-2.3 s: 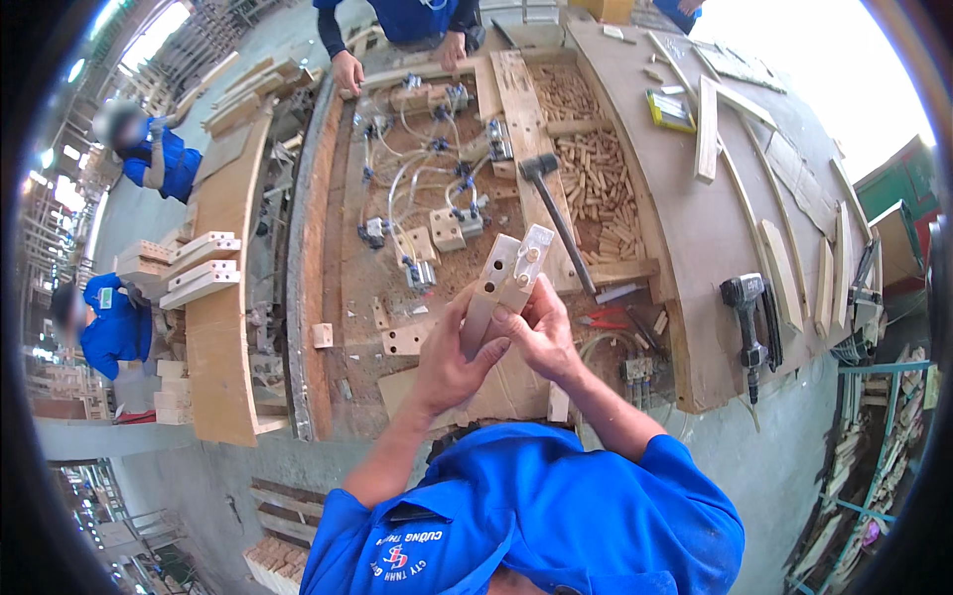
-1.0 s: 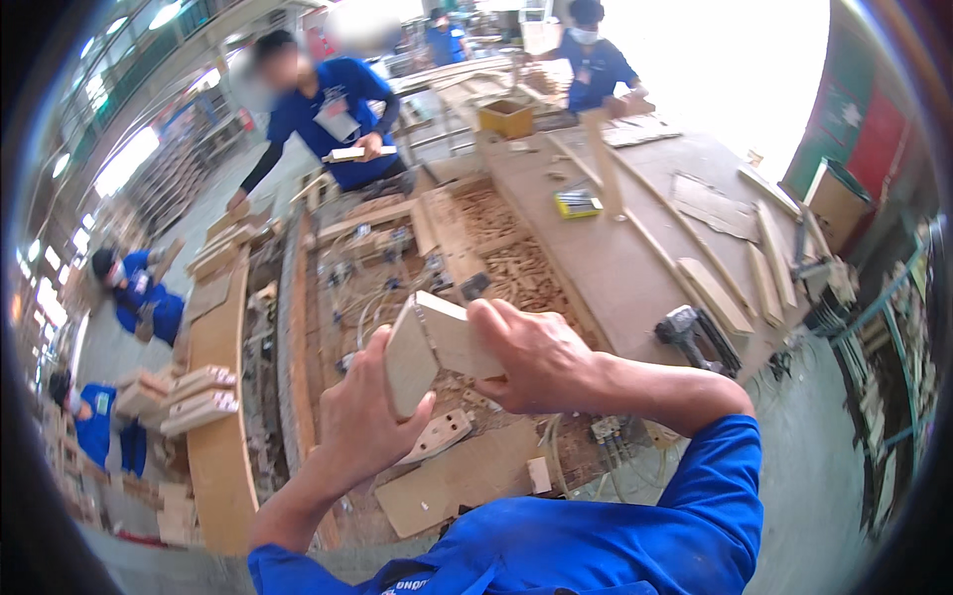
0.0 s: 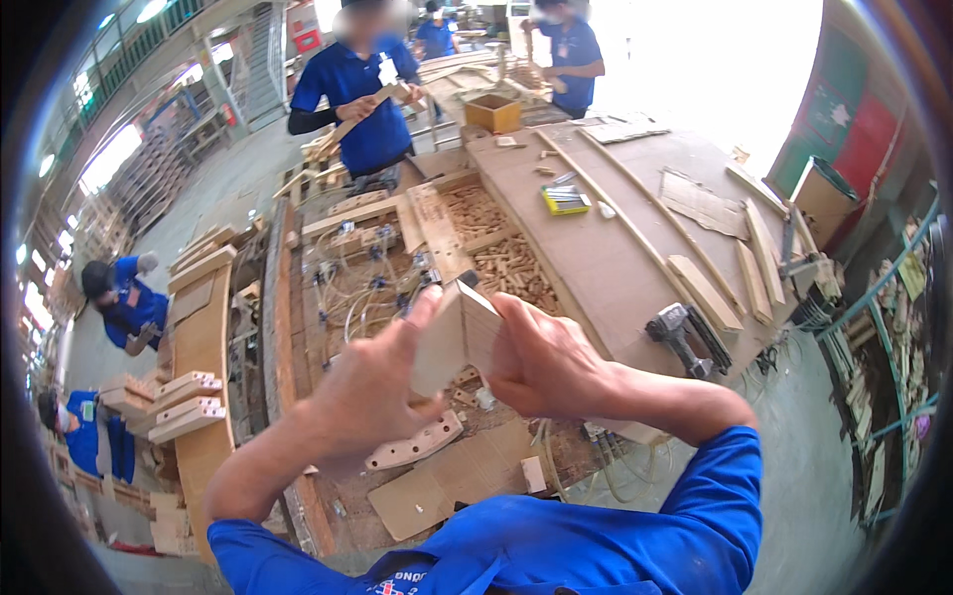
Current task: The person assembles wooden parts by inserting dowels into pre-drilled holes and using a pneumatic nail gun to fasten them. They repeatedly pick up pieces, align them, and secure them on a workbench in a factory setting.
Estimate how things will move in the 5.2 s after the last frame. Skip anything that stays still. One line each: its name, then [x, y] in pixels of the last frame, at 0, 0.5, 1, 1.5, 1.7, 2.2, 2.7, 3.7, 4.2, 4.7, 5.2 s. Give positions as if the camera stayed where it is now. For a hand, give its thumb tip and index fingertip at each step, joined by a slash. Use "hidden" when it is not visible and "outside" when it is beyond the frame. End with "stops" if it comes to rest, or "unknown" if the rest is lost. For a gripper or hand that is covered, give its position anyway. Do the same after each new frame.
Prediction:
long mitred wooden rail: [482, 330] [444, 386] [414, 413] [406, 412] [407, 416] [406, 421] stops
short mitred wooden rail: [438, 345] [458, 251] [452, 324] [452, 338] stops
left hand: [429, 392]/[422, 285] [423, 449]/[401, 409] [390, 451]/[384, 419] [382, 443]/[378, 412] [378, 444]/[371, 414] [350, 459]/[358, 436] [351, 427]/[350, 409] [352, 408]/[345, 406] [416, 447]/[413, 452] [425, 455]/[419, 462] [423, 453]/[418, 463]
right hand: [498, 369]/[497, 303] [462, 332]/[473, 327] [506, 428]/[508, 423] [492, 432]/[496, 420] [491, 414]/[495, 401] [468, 353]/[488, 296] [466, 364]/[483, 305] [476, 360]/[497, 315] [599, 409]/[616, 396] [621, 403]/[628, 401] [625, 404]/[632, 404]

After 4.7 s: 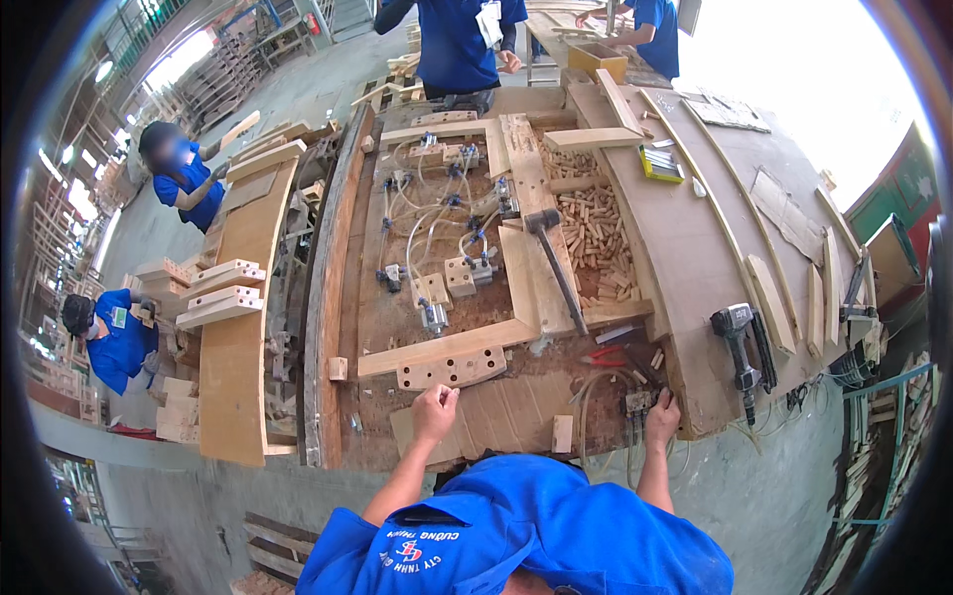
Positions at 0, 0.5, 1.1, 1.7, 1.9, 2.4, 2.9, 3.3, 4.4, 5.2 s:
black rubber mallet: [554, 262] [554, 262] [554, 262] [554, 262] [556, 255] [582, 198] [547, 290] [555, 246] [555, 258] [555, 258]
pneumatic nail gun: [742, 347] [742, 347] [742, 347] [742, 347] [742, 347] [742, 347] [742, 347] [742, 347] [725, 341] [550, 332]
left hand: [458, 387]/[450, 393] [457, 385]/[448, 394] [456, 386]/[447, 395] [456, 390]/[447, 399] [462, 388]/[455, 393] [546, 436]/[586, 451] [547, 534]/outside [568, 389]/[599, 388] [534, 388]/[538, 383] [549, 357]/[551, 338]
right hand: [662, 385]/[669, 385] [666, 387]/[671, 389] [663, 387]/[670, 389] [597, 321]/[609, 309] [563, 284]/[575, 273] [563, 269]/[564, 278] [554, 321]/[561, 324] [562, 277]/[571, 261] [719, 327]/[721, 329] [556, 308]/[546, 324]

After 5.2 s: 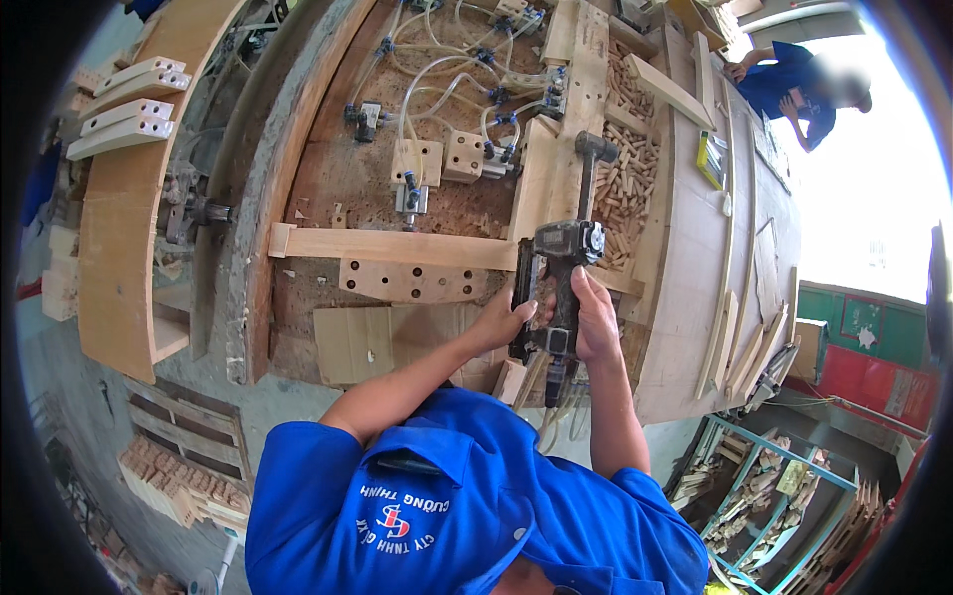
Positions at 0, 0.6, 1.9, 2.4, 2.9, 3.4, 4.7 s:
long mitred wooden rail: [399, 247] [399, 247] [399, 247] [399, 247] [399, 247] [414, 235] [741, 206]
short mitred wooden rail: [533, 181] [533, 181] [533, 181] [533, 181] [533, 181] [535, 193] [778, 201]
pneumatic nail gun: [557, 286] [557, 288] [694, 330] [688, 345] stops
left hand: [534, 303]/[540, 278] [536, 305]/[537, 277] [368, 123]/[362, 110] [362, 217]/[348, 223] [375, 212]/[360, 218] [375, 201]/[357, 211] [374, 191]/[379, 192]
right hand: [581, 267]/[557, 274] [578, 268]/[553, 274] [687, 334]/[705, 329] [603, 376]/[621, 364] [587, 380]/[606, 368] [590, 380]/[614, 368] [728, 230]/[735, 235]

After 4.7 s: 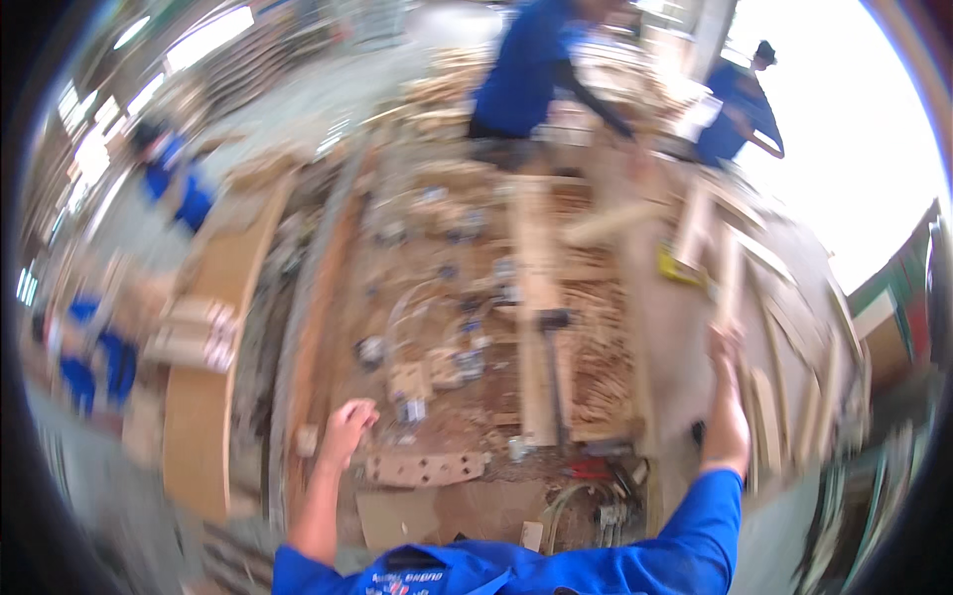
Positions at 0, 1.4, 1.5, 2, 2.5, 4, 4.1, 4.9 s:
long mitred wooden rail: [191, 354] [315, 422] [386, 457] [413, 480] [437, 519] stops
short mitred wooden rail: [194, 335] [322, 404] [389, 434] [416, 462] [439, 502] stops
small wooden dowels: hidden hidden hidden hidden [610, 386] [522, 482] [523, 484] [507, 501]
left hand: [380, 403]/[387, 403] [301, 427]/[310, 396] [373, 461]/[387, 427] [428, 489]/[439, 449] [464, 526]/[467, 492] stops
right hand: [723, 322]/[734, 320] [629, 421]/[635, 409] [613, 402]/[619, 395] [588, 398]/[595, 390] [609, 386]/[618, 377] [524, 492]/[528, 490] [532, 489]/[535, 487] [515, 504]/[518, 501]

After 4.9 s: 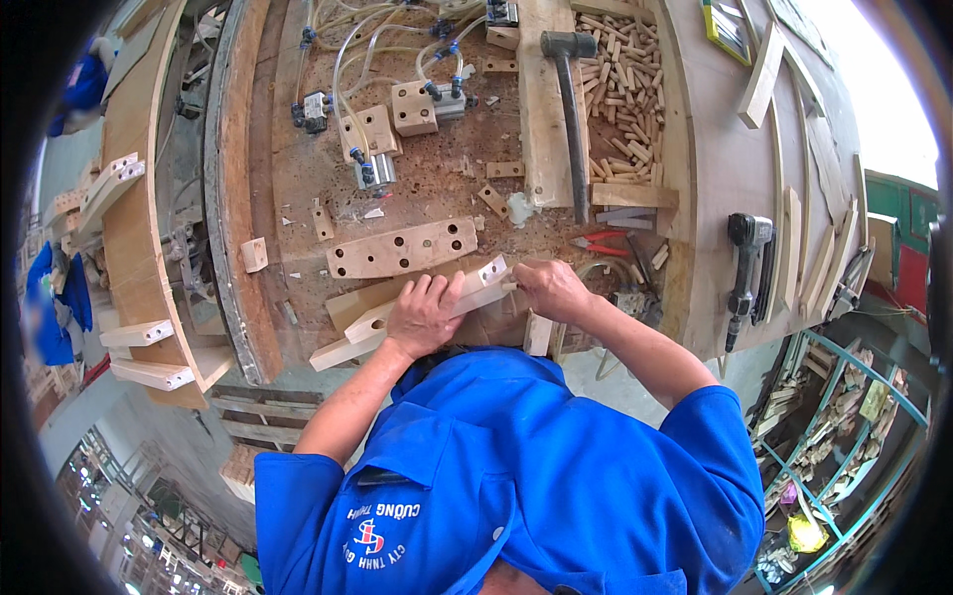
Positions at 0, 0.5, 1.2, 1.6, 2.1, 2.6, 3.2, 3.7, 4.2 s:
long mitred wooden rail: [421, 324] [501, 281] [653, 233] [596, 257] [584, 294] [584, 241] [443, 226] [402, 217] [393, 215]
short mitred wooden rail: [427, 299] [478, 259] [413, 182] [406, 200] [444, 232] [454, 184] [560, 19] [506, 118] [500, 114]
small wooden dowels: [509, 281] [546, 254] [581, 212] [518, 307] [530, 332] hidden hidden hidden hidden
left hand: [459, 314]/[462, 272] [491, 308]/[469, 258] [447, 305]/[394, 166] [437, 359]/[384, 242] [472, 384]/[409, 281] [484, 335]/[442, 191] [419, 292]/[398, 227] [359, 253]/[362, 209] [321, 258]/[323, 217]
right hand: [520, 285]/[524, 281] [504, 317]/[506, 261] [611, 312]/[685, 177] [622, 373]/[689, 271] [603, 397]/[661, 323] [603, 358]/[669, 273] [528, 138]/[543, 132] [520, 254]/[517, 246] [533, 152]/[585, 115]

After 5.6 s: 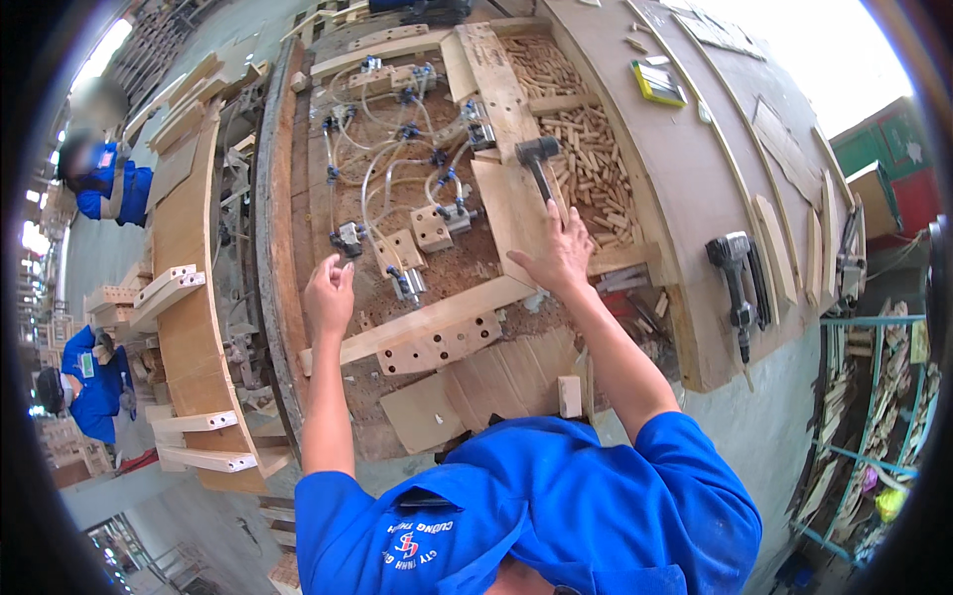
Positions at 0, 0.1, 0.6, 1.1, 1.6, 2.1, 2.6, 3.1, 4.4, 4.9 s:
left hand: [349, 264]/[339, 256] [360, 301]/[351, 294] [456, 334]/[452, 329] [461, 334]/[453, 334] [461, 335]/[453, 335] [442, 328]/[438, 327] [341, 232]/[331, 231] [347, 236]/[341, 235] stops
right hand: [518, 255]/[557, 200] [556, 272]/[588, 234] [656, 341]/[662, 343] [666, 332]/[667, 332] [665, 333]/[665, 333] [668, 334]/[667, 336] [664, 338]/[665, 337] [669, 341]/[672, 338] [667, 350]/[673, 341] [664, 348]/[669, 340]

